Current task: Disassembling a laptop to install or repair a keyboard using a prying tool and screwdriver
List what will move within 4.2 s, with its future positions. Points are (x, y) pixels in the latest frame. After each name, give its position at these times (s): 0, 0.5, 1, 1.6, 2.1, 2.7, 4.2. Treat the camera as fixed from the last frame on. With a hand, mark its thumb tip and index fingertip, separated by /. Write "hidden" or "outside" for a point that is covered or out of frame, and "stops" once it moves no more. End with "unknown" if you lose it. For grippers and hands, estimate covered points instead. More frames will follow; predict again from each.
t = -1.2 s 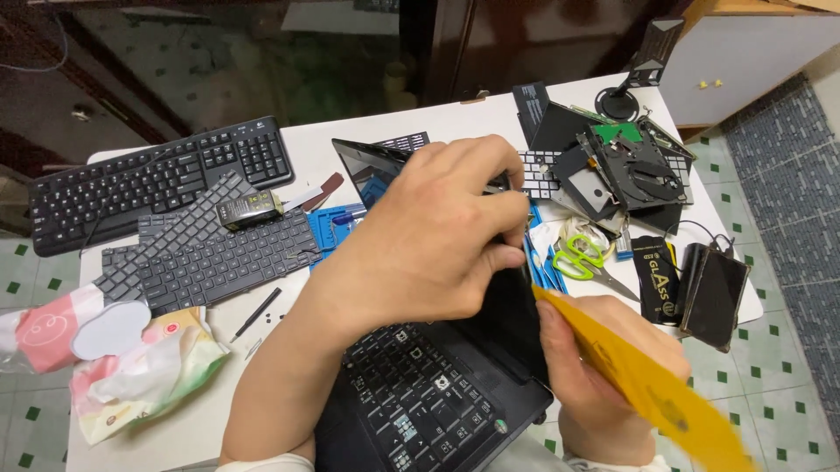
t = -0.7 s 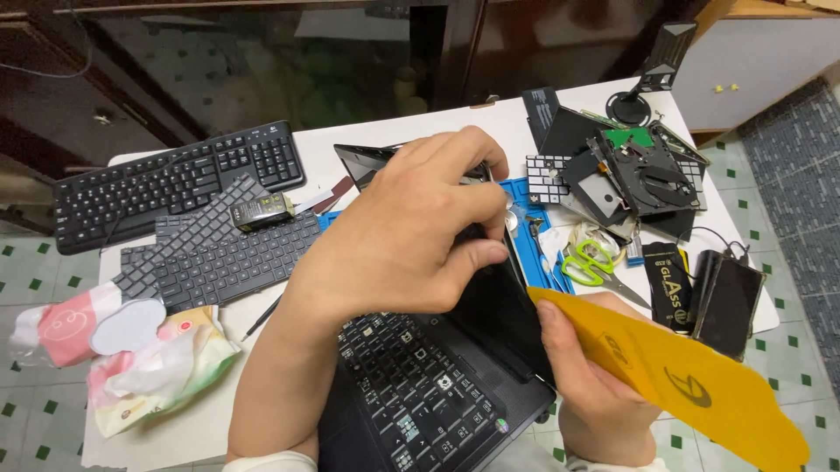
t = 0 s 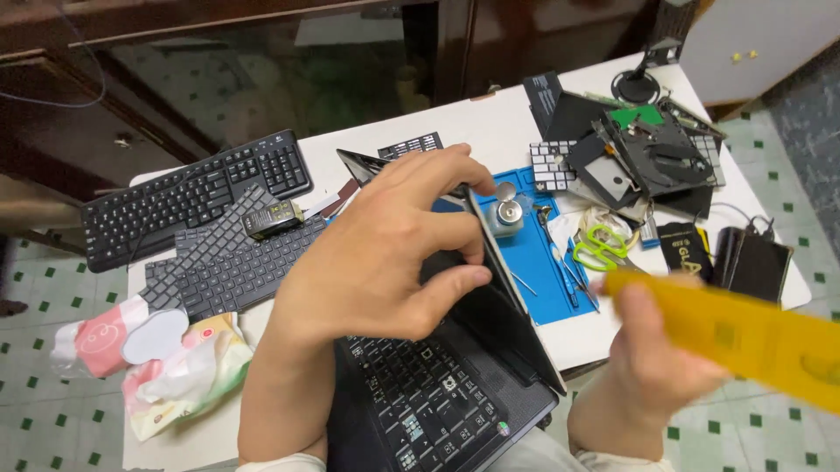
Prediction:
yellow plastic prying card: (735, 334) (563, 190) (535, 195) (594, 190) (674, 360) (667, 377) (631, 407)
black laptop: (444, 344) (502, 301) (519, 297) (477, 322) (452, 333) (431, 346) (425, 346)
left hand: (481, 278)/(463, 270) (498, 274)/(473, 284) (508, 274)/(480, 284) (489, 278)/(466, 283) (476, 274)/(459, 272) (474, 276)/(457, 265) (489, 285)/(467, 271)
right hand: (621, 275)/(722, 268) (531, 210)/(538, 203) (515, 216)/(527, 211) (539, 208)/(556, 192) (569, 334)/(633, 313) (559, 332)/(612, 337) (553, 339)/(560, 341)

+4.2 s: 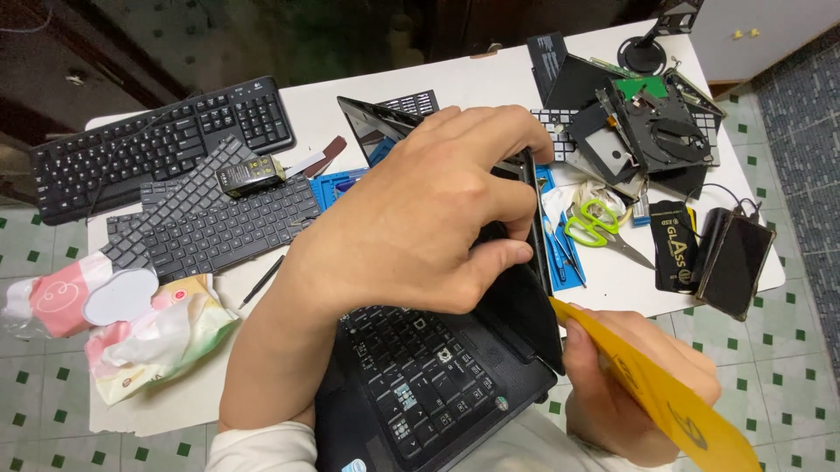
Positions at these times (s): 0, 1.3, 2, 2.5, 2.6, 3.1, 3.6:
yellow plastic prying card: (656, 391) (683, 391) (689, 372) (676, 384) (661, 396) (678, 375) (666, 379)
black laptop: (441, 323) (454, 333) (466, 331) (473, 335) (477, 333) (467, 335) (480, 330)
left hand: (521, 259)/(499, 243) (551, 222)/(525, 234) (536, 220)/(518, 262) (544, 226)/(521, 281) (560, 237)/(524, 291) (574, 255)/(535, 285) (591, 262)/(547, 283)
right hand: (575, 319)/(580, 320) (574, 327)/(574, 325) (562, 330)/(622, 322) (575, 327)/(570, 326) (578, 326)/(567, 326) (567, 314)/(568, 328) (570, 320)/(565, 315)

